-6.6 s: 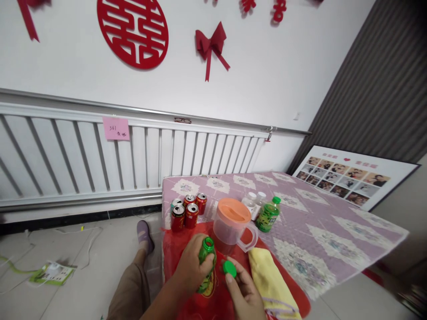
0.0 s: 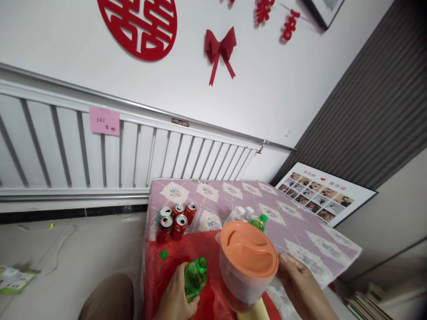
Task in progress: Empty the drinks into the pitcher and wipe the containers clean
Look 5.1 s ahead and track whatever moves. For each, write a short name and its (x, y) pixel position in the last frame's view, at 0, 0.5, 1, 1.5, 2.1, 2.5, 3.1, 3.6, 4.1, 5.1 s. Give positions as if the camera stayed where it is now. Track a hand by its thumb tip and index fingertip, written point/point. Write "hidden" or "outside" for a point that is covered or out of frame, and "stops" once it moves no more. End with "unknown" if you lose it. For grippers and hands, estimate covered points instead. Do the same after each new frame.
clear pitcher with orange lid: (246, 268) (245, 283) (244, 283) (244, 280) (244, 277) (243, 277) (244, 276) (244, 275) (243, 275) (241, 275)
right hand: (276, 251)/(280, 273) (267, 259)/(274, 279) (260, 256)/(276, 275) (254, 250)/(272, 268) (252, 251)/(271, 265) (249, 246)/(270, 264) (248, 244)/(269, 261) (247, 244)/(267, 260) (246, 242)/(265, 259) (243, 242)/(263, 259)

